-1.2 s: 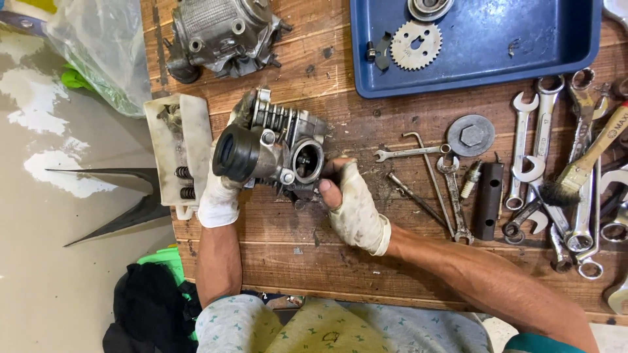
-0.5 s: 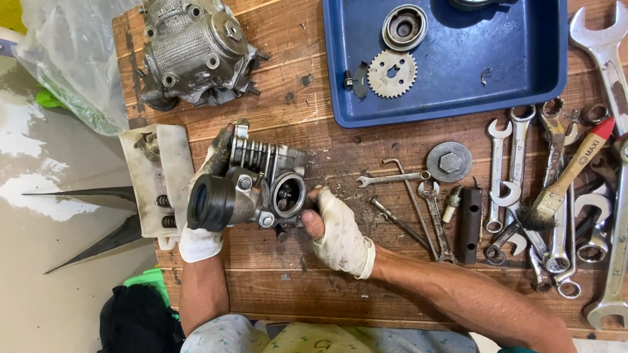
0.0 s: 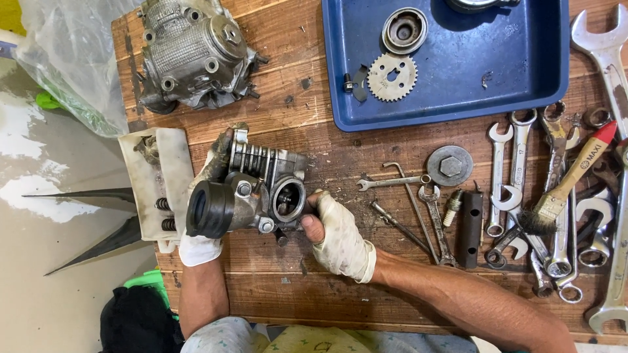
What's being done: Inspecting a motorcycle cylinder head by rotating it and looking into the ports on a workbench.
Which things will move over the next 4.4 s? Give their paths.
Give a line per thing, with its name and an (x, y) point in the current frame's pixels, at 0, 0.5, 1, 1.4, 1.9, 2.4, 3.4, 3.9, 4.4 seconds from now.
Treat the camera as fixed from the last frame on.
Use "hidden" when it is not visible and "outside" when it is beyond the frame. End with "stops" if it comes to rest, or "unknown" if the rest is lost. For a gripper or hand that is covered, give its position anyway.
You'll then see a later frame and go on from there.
finned metal cylinder head with black rubber intake: (256, 190) (258, 188) (258, 188) (258, 186) (264, 186) (263, 182) (263, 185) (260, 187) (274, 175)

